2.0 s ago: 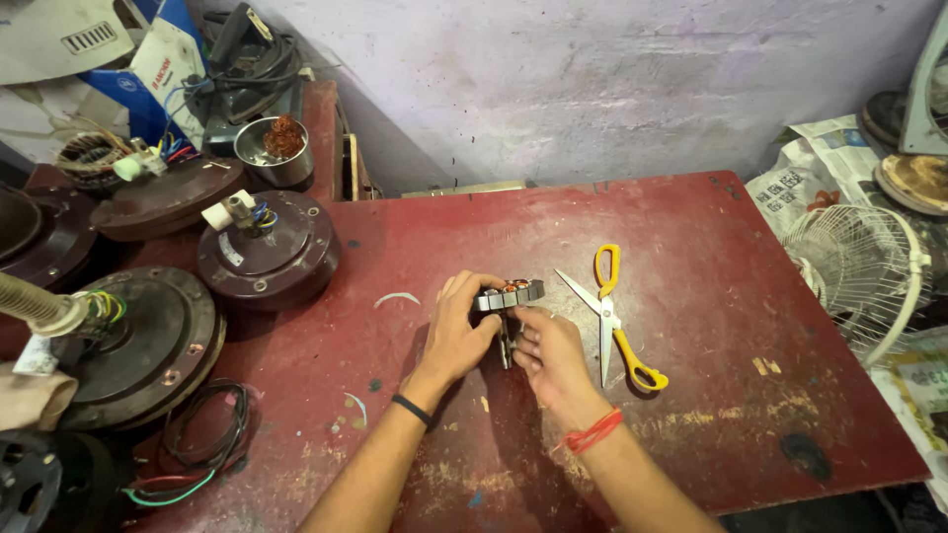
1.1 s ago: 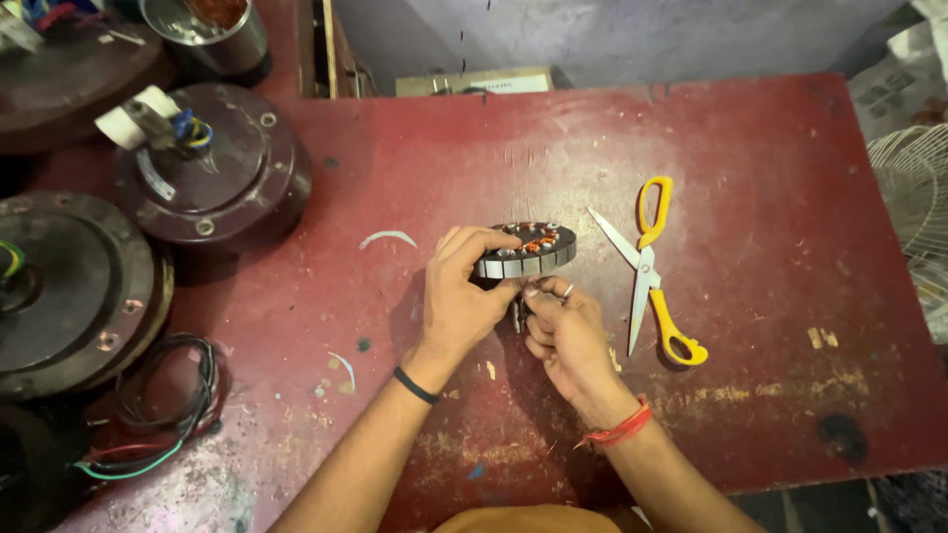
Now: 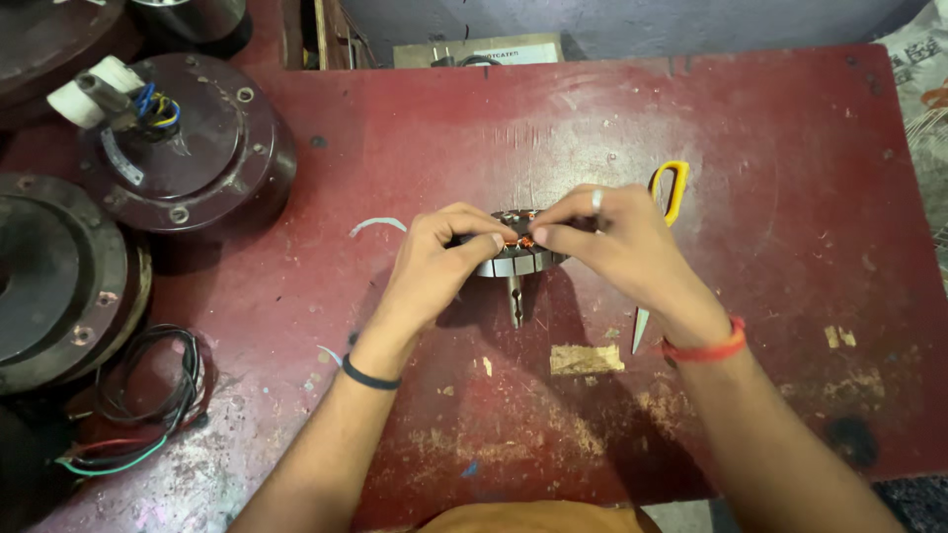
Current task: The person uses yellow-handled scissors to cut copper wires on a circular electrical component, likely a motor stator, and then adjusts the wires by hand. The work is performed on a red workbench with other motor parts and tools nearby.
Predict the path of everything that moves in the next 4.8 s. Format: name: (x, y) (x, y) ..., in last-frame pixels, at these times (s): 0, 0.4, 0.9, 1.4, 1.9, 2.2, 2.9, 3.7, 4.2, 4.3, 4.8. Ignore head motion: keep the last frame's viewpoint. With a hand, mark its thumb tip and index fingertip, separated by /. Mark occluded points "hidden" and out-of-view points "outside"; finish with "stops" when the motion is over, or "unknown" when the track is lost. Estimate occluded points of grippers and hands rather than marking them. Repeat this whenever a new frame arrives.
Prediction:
round motor stator with copper windings and shaft: (517, 249) (515, 256) (520, 252) (521, 256) (511, 269) (518, 274) (523, 286) (554, 271) (550, 269) (546, 267) (531, 259)
left hand: (497, 242)/(510, 236) (503, 246)/(510, 241) (510, 238)/(513, 236) (495, 230)/(486, 214) (527, 307)/(518, 306) (492, 365)/(493, 372) (440, 354)/(450, 357) (517, 281)/(538, 252) (509, 259)/(542, 236) (507, 258)/(540, 243) (511, 241)/(514, 244)
right hand: (545, 236)/(535, 225) (529, 243)/(517, 239) (543, 284)/(534, 251) (528, 290)/(528, 248) (550, 295)/(526, 257) (541, 298)/(537, 262) (535, 341)/(530, 306) (556, 305)/(539, 311) (553, 304)/(556, 312) (547, 304)/(550, 314) (538, 311)/(542, 320)

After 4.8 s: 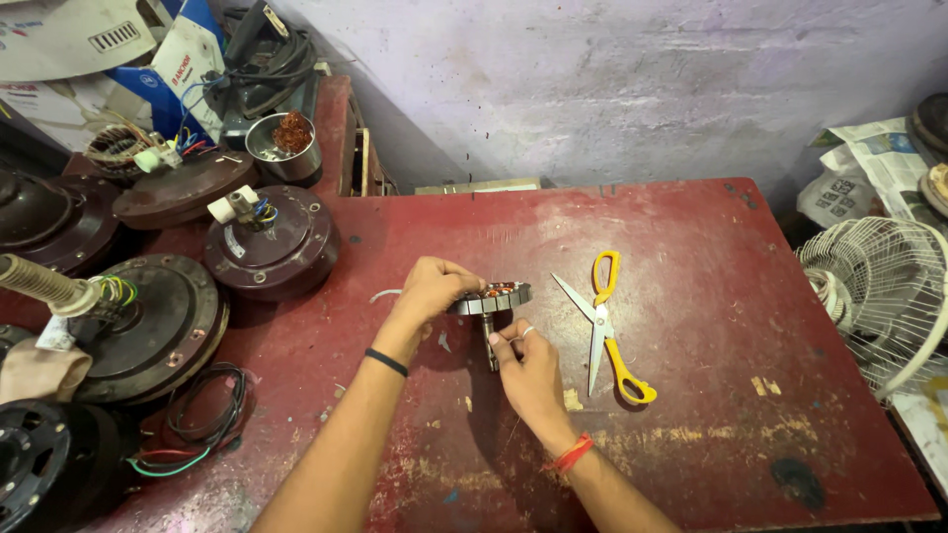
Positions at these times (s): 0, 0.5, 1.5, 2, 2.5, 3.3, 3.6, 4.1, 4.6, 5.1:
yellow-handled scissors: (600, 318) (600, 318) (595, 317) (575, 303) (551, 227) (519, 212) (527, 220) (517, 230) (602, 287) (599, 317)
left hand: (474, 285)/(478, 289) (473, 325)/(484, 288) (472, 317)/(482, 285) (483, 313)/(488, 285) stops
right hand: (496, 337)/(500, 345) (504, 370)/(511, 376) (567, 344)/(603, 307) (571, 331)/(574, 326) (531, 249)/(536, 238) (510, 239)/(510, 224) (514, 240)/(516, 236) (508, 247)/(511, 256) (596, 308)/(604, 300) (590, 340)/(611, 324)

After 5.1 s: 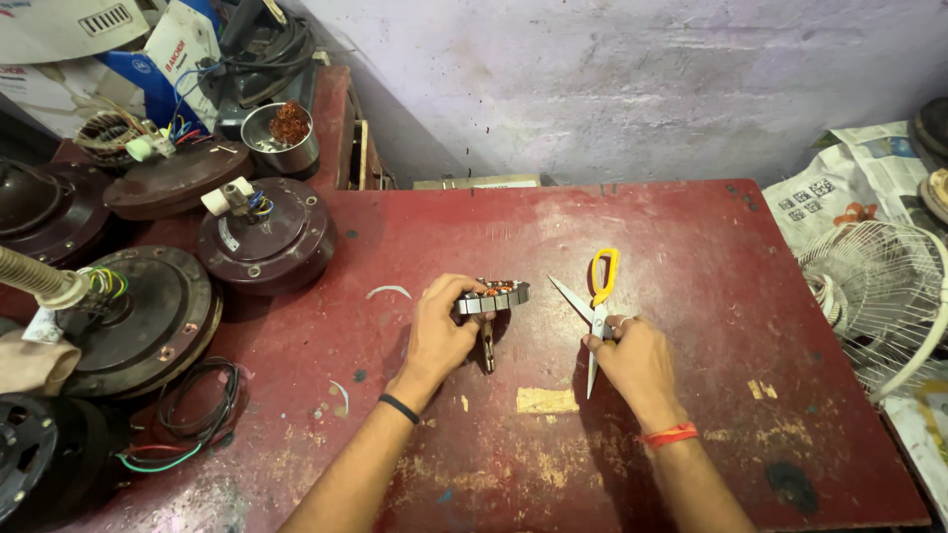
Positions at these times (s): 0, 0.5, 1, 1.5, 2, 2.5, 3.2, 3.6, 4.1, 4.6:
left hand: (489, 312)/(481, 289) (477, 314)/(480, 286) (473, 313)/(479, 287) (467, 312)/(479, 287) (490, 318)/(486, 294) (479, 328)/(478, 293) (471, 315)/(485, 288) (489, 296)/(490, 295) stops
right hand: (589, 340)/(610, 324) (491, 319)/(489, 323) (488, 325)/(490, 329) (487, 348)/(494, 357) (488, 396)/(488, 388) (471, 369)/(470, 362) (482, 296)/(485, 289) (500, 291)/(515, 291) (489, 353)/(489, 348) (506, 330)/(504, 329)

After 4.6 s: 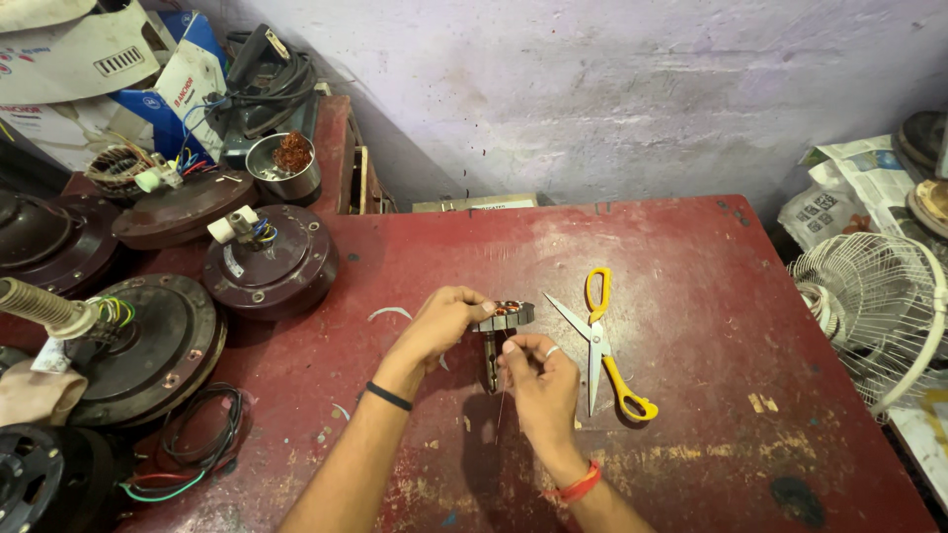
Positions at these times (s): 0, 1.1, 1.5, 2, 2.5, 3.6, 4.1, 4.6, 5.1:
left hand: (491, 306)/(493, 311) (485, 301)/(491, 308) (488, 297)/(490, 304) (485, 297)/(484, 303) (494, 340)/(499, 310) (490, 328)/(494, 304) (492, 331)/(495, 301) (479, 330)/(483, 304) (480, 329)/(480, 311)
right hand: (509, 347)/(507, 346) (511, 336)/(515, 335) (501, 343)/(504, 346) (498, 350)/(499, 355) (500, 360)/(504, 365) (509, 398)/(510, 397) (500, 426)/(505, 417) (498, 337)/(493, 340) (501, 343)/(501, 336)

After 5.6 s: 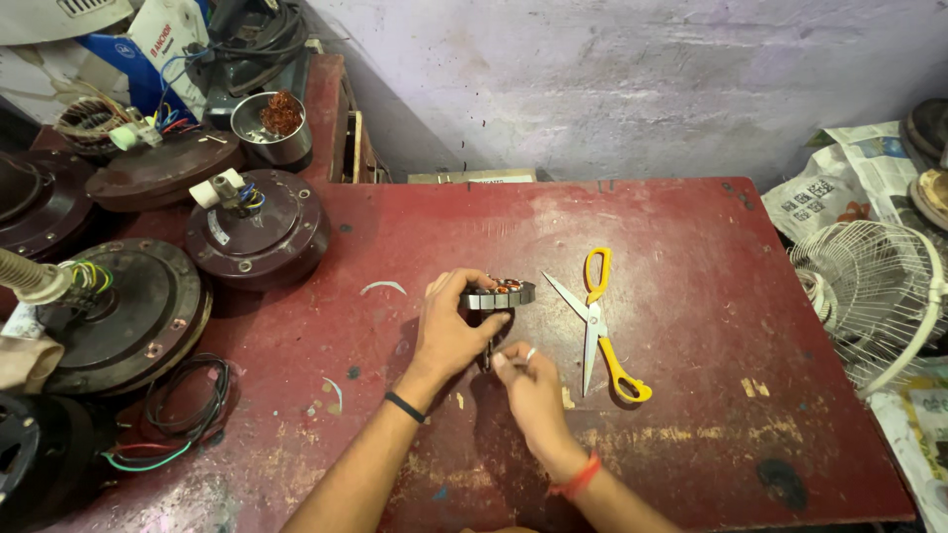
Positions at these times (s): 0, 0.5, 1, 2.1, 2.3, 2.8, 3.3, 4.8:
right hand: (498, 357)/(499, 364) (505, 339)/(506, 328) (506, 283)/(502, 276) (514, 323)/(512, 319) (517, 312)/(514, 305) (515, 316)/(511, 311) (507, 331)/(503, 332) (583, 353)/(608, 343)

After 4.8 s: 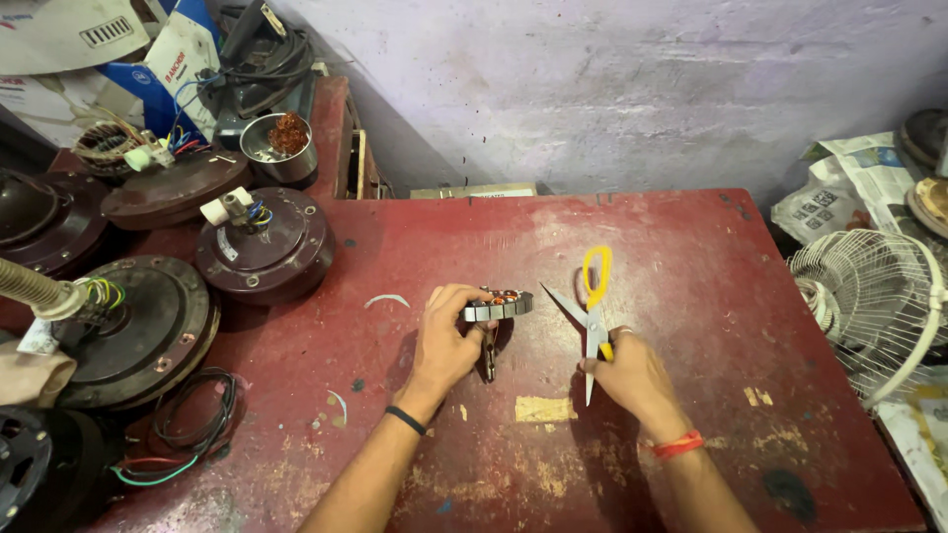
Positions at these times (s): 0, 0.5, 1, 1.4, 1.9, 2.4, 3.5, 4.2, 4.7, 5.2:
yellow-handled scissors: (594, 321) (566, 230) (510, 227) (505, 213) (596, 251) (588, 317) stops
left hand: (489, 320)/(486, 297) (491, 323)/(493, 299) (494, 322)/(487, 298) (486, 324)/(484, 298) (499, 326)/(490, 299) (484, 328)/(492, 292) (435, 448)/(450, 466) (489, 312)/(500, 281) (481, 328)/(496, 278) (472, 306)/(502, 285)
right hand: (584, 362)/(610, 352) (545, 261)/(554, 254) (500, 262)/(519, 259) (494, 249)/(501, 244) (579, 277)/(592, 280) (579, 348)/(605, 331) (502, 352)/(506, 337) (493, 345)/(495, 328) (500, 348)/(497, 328) (482, 361)/(470, 357)

